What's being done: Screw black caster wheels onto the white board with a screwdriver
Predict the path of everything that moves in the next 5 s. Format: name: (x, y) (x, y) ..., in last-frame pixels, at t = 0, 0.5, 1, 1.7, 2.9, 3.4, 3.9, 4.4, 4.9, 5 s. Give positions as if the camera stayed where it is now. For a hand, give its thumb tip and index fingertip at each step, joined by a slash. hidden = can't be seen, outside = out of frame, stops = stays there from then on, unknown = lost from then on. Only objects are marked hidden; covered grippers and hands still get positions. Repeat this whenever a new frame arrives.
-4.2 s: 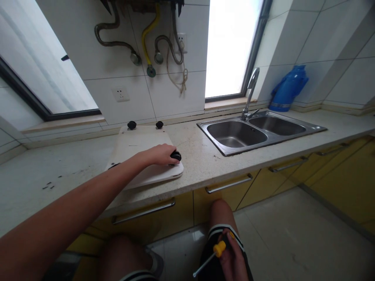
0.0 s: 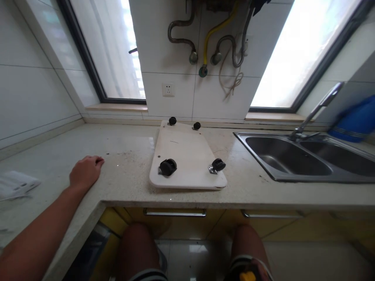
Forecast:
black caster wheel: (217, 165) (217, 165) (217, 165) (217, 165) (217, 165) (217, 165) (217, 165) (217, 165) (236, 163) (236, 165)
yellow and black screwdriver: hidden (243, 258) (239, 240) (234, 244) (234, 248) (263, 235) (284, 181) (240, 118) (245, 129) (242, 131)
small dark screw: hidden (145, 143) (159, 160) (195, 201) (195, 198) (220, 184) (226, 151) (203, 115) (222, 115) (220, 118)
left hand: (107, 160)/(106, 163) (146, 143)/(144, 141) (191, 187)/(189, 182) (196, 199)/(194, 196) (198, 196)/(196, 189) (185, 196)/(195, 192) (178, 185)/(181, 187) (231, 182)/(236, 174) (231, 169)/(236, 164) (233, 169)/(236, 166)

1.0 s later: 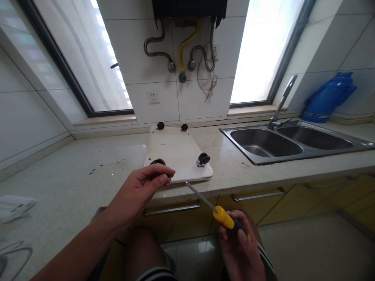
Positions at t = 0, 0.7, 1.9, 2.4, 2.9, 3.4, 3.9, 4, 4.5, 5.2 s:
white board: (176, 154) (176, 154) (176, 154) (175, 155) (170, 153) stops
black caster wheel: (203, 159) (203, 159) (203, 159) (203, 159) (203, 159) (203, 159) (220, 155) (220, 156) (210, 154) (188, 158)
yellow and black screwdriver: (222, 215) (217, 219) (217, 221) (242, 209) (250, 161) (215, 115) (224, 124) (222, 126) (218, 130) (215, 132)
small dark screw: (147, 160) (176, 186) (178, 184) (205, 174) (205, 144) (183, 117) (203, 114) (202, 118) (199, 122) (194, 127)
left hand: (171, 175)/(172, 173) (176, 183)/(176, 183) (179, 182)/(179, 178) (175, 189)/(184, 185) (169, 181)/(172, 183) (216, 171)/(220, 164) (216, 161)/(220, 156) (218, 161)/(220, 157) (215, 148)/(208, 147) (188, 161)/(193, 158)
right hand: (239, 231)/(232, 216) (233, 235)/(228, 221) (230, 243)/(232, 232) (255, 226)/(257, 214) (263, 168)/(270, 161) (224, 111)/(228, 111) (232, 122)/(230, 125) (230, 123)/(227, 126) (226, 127)/(221, 128) (223, 128)/(218, 129)

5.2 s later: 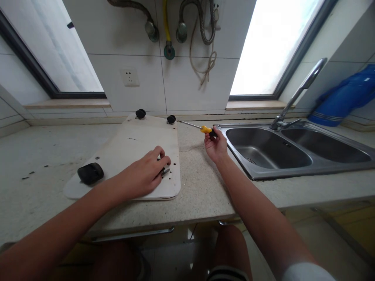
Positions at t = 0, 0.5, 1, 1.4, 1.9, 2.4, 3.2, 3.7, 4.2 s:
black caster wheel: (162, 166) (163, 165) (165, 169) (162, 168) (159, 167) (161, 168) (157, 160) (157, 161) (162, 169)
yellow and black screwdriver: (206, 130) (203, 131) (210, 130) (204, 138) stops
small dark screw: (179, 121) (177, 125) (181, 138) (174, 161) (175, 161) (176, 162) (177, 164) stops
left hand: (160, 172)/(169, 167) (156, 174)/(173, 163) (163, 174)/(172, 164) (160, 172)/(170, 165) (157, 176)/(163, 159) (161, 175)/(161, 160) (157, 163)/(160, 152) (155, 163)/(159, 152) (159, 173)/(165, 162)
right hand: (216, 125)/(210, 126) (211, 126)/(209, 129) (218, 123)/(220, 126) (213, 123)/(216, 122) (213, 123)/(216, 125) stops

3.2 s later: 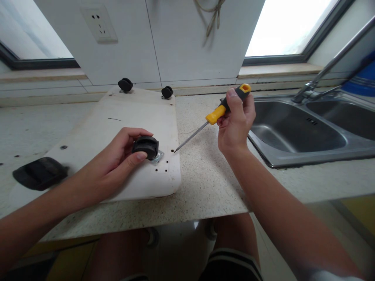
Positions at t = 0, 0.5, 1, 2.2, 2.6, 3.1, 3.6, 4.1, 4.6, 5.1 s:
black caster wheel: (147, 148) (147, 149) (153, 161) (155, 160) (157, 161) (157, 160) (157, 161) (157, 160) stops
yellow and black screwdriver: (214, 116) (215, 116) (215, 117) (210, 119) (203, 124) (201, 125) (200, 127) (198, 129) (198, 131) (179, 129)
small dark screw: (175, 151) (176, 152) (177, 153) (172, 157) (169, 161) (169, 161) (169, 161) (169, 160) (168, 160) (156, 161)
left hand: (145, 152)/(150, 137) (142, 152)/(149, 136) (149, 167)/(157, 150) (157, 168)/(163, 150) (160, 166)/(160, 152) (160, 167)/(159, 152) (160, 167)/(158, 153) (161, 167)/(158, 153) (158, 166)/(160, 151) (156, 162)/(162, 148)
right hand: (232, 87)/(233, 96) (230, 89)/(232, 96) (231, 87)/(231, 96) (226, 88)/(227, 91) (220, 92)/(221, 92) (214, 94)/(220, 91) (207, 104)/(228, 81) (219, 107)/(230, 75) (228, 104)/(223, 76) (209, 87)/(199, 92)

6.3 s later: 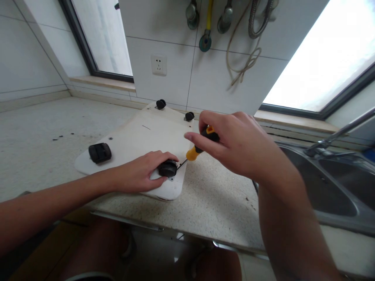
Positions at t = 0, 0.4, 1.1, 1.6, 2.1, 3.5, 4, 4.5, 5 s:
right hand: (188, 138)/(203, 136) (183, 137)/(200, 132) (188, 134)/(207, 135) (188, 124)/(210, 135) (191, 140)/(203, 136) (198, 141)/(206, 137) (206, 137)/(208, 132) (190, 127)/(213, 137) (196, 148)/(216, 142)

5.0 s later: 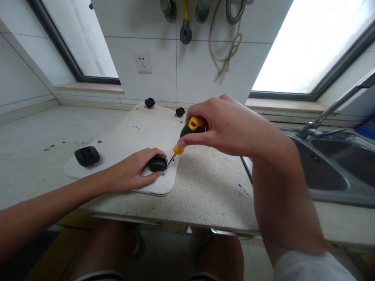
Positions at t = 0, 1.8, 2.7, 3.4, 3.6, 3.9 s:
black caster wheel: (158, 164) (165, 167) stops
yellow and black screwdriver: (179, 148) (159, 119) (176, 126) (167, 118) (160, 110) (160, 108)
small dark screw: hidden hidden (85, 174) (100, 161) (87, 154) (92, 152)
right hand: (177, 140)/(197, 132) (167, 100)/(186, 116) (221, 48)/(207, 103) unknown

